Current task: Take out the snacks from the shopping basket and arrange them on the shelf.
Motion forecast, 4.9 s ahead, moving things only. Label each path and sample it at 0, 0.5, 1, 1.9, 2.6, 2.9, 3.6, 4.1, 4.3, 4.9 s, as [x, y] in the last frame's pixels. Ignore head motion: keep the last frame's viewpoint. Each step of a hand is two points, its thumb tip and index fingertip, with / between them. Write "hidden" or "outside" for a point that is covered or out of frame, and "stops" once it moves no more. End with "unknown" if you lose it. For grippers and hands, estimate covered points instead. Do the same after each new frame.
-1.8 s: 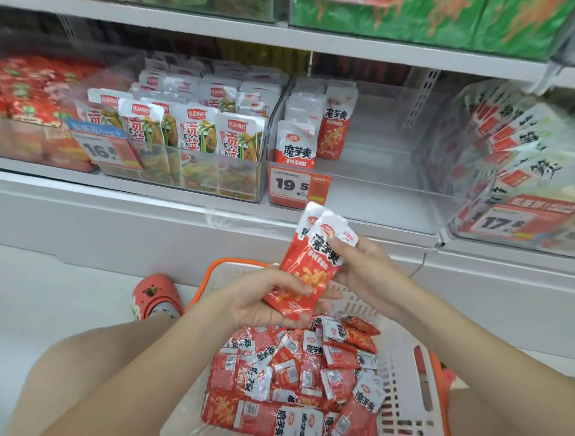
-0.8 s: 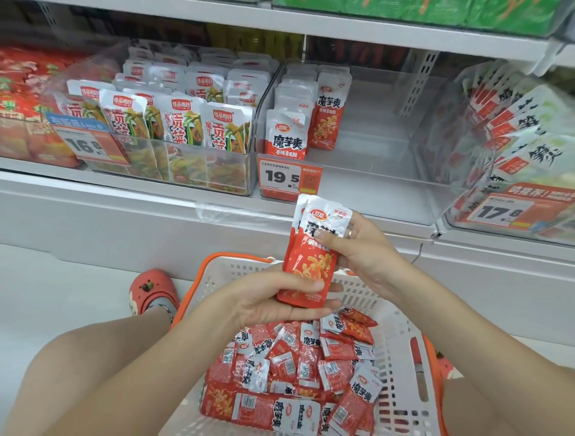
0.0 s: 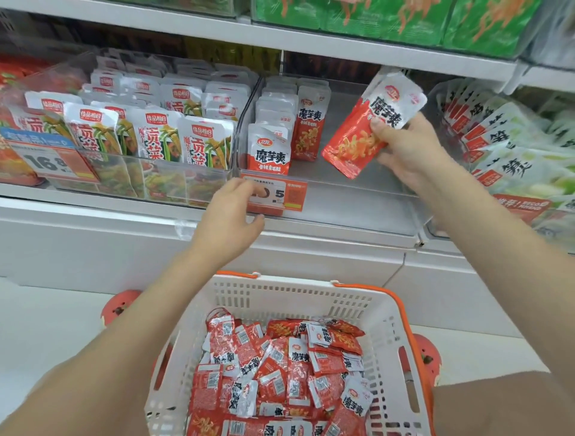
bunch of red-and-white konjac snack packets: [374, 123] [314, 129] [313, 127] [311, 131] stops
bunch of red-and-white konjac snack packets: hidden hidden hidden hidden hidden hidden [307, 323] [300, 290] [295, 273] [293, 275]
left hand: [261, 215]/[266, 194] [261, 217]/[273, 193] [256, 226]/[269, 204] [265, 320]/[273, 303] [240, 385]/[246, 371] [247, 383]/[254, 373] [280, 327]/[269, 317] [301, 287]/[299, 276] [294, 270]/[297, 262] [288, 265]/[286, 265]
right hand: [369, 128]/[377, 112] [307, 128]/[318, 116] [300, 140]/[325, 127] [313, 270]/[324, 266] [322, 350]/[331, 326] [326, 345]/[325, 325] [309, 316]/[304, 313] [309, 289]/[314, 261] [309, 273]/[306, 255] [311, 266]/[313, 233]

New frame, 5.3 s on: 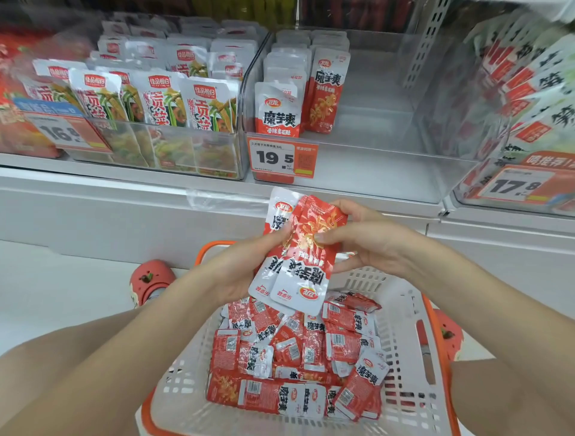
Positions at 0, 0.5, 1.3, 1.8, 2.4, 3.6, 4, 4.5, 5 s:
bunch of red-and-white konjac snack packets: [302, 252] [333, 225] [270, 214] [314, 262] [318, 261] [341, 89] [327, 99] [327, 97] [329, 93]
left hand: [295, 228]/[310, 243] [267, 232]/[266, 240] [292, 215]/[306, 203] [339, 281]/[349, 263] [341, 295]/[353, 277] [286, 170]/[289, 158] [287, 165]/[290, 153] [289, 170]/[291, 154] [292, 171]/[293, 151]
right hand: [312, 241]/[310, 217] [354, 212]/[352, 187] [298, 216]/[323, 230] [285, 228]/[310, 212] [306, 216]/[323, 219] [337, 90]/[339, 79] [326, 101]/[353, 80] [311, 123]/[341, 79] [309, 126]/[336, 103]

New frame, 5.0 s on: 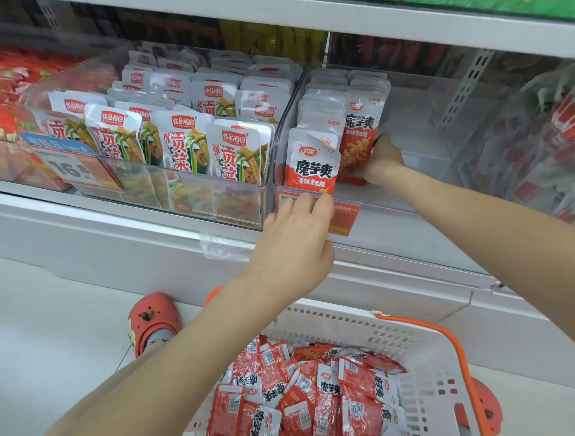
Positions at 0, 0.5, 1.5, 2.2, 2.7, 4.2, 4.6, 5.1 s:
bunch of red-and-white konjac snack packets: hidden hidden hidden [294, 391] [315, 357] [340, 313] [337, 315] [364, 293]
left hand: [326, 232]/[328, 209] [328, 233]/[328, 210] [258, 394]/[264, 385] [249, 405]/[259, 397] [318, 376]/[321, 357] [339, 300]/[338, 301] [313, 264]/[345, 301] [334, 291]/[348, 283]
right hand: [339, 168]/[370, 145] [337, 179]/[368, 154] [340, 431]/[329, 408] [300, 422]/[301, 392] [329, 344]/[321, 326] [363, 297]/[366, 282] [364, 298]/[367, 281] [392, 278]/[401, 259]

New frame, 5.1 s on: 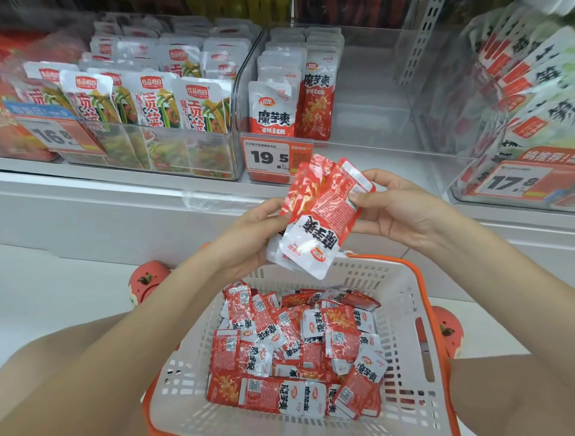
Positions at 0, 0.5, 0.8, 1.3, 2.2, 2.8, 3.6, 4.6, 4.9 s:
bunch of red-and-white konjac snack packets: [319, 216] [320, 219] [314, 241] [308, 267] [280, 218] [302, 223] [322, 190] [320, 99] [320, 99]
left hand: [295, 218]/[306, 210] [298, 216]/[312, 207] [302, 238]/[316, 230] [308, 289]/[313, 264] [305, 211]/[310, 192] [323, 256]/[330, 237] [320, 228]/[327, 213] [263, 152]/[273, 156] [262, 153]/[272, 158]
right hand: [341, 201]/[346, 183] [356, 189]/[359, 173] [354, 208]/[364, 189] [328, 250]/[301, 215] [289, 216]/[285, 226] [312, 187]/[302, 199] [315, 204]/[318, 177] [314, 110]/[322, 101] [304, 128]/[328, 109]

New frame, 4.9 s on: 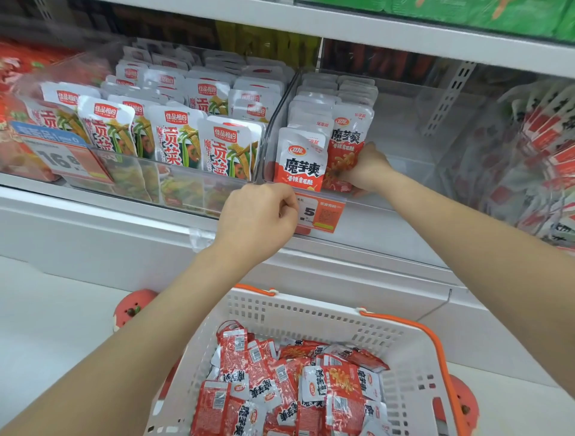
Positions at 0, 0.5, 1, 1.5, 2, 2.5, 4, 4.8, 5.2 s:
bunch of red-and-white konjac snack packets: [348, 147] [350, 168] stops
bunch of red-and-white konjac snack packets: hidden hidden [323, 388] [319, 381] [320, 378] [318, 340] [304, 341] [323, 295] [334, 320]
left hand: [287, 205]/[296, 210] [289, 246]/[298, 237] [274, 378]/[280, 364] [264, 397]/[271, 385] [267, 396]/[274, 386] [329, 365]/[331, 360] [316, 299]/[339, 314] [331, 326]/[333, 302] [350, 338]/[350, 327]
right hand: [328, 174]/[353, 156] [379, 147]/[395, 128] [340, 394]/[326, 369] [337, 399]/[332, 352] [329, 401]/[333, 366] [314, 339]/[306, 335] [315, 371]/[275, 333] [369, 301]/[367, 243] [360, 290]/[347, 293]

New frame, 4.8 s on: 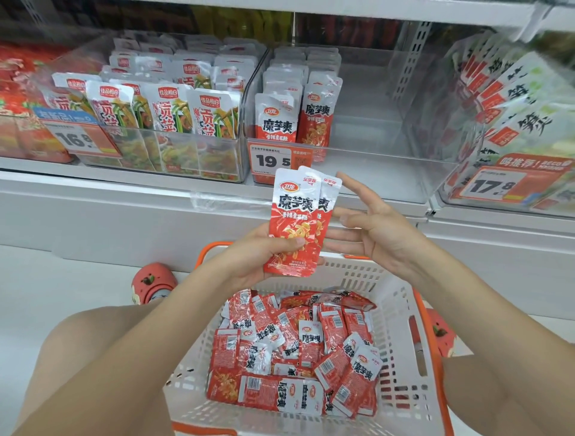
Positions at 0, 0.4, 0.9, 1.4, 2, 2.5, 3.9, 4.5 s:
bunch of red-and-white konjac snack packets: [300, 221] [309, 237] [320, 235] [328, 233] [320, 217] [335, 102] [320, 118] [319, 116]
left hand: [307, 242]/[309, 228] [320, 245]/[323, 244] [330, 255]/[326, 236] [330, 256]/[336, 247] [331, 252]/[328, 230] [279, 192]/[284, 178] [279, 193]/[291, 179] [279, 195]/[289, 179]
right hand: [335, 220]/[329, 175] [327, 213]/[319, 217] [320, 215]/[319, 198] [336, 206]/[335, 198] [315, 214]/[318, 193] [330, 108]/[338, 90] [303, 146]/[330, 116] [300, 148]/[329, 120]

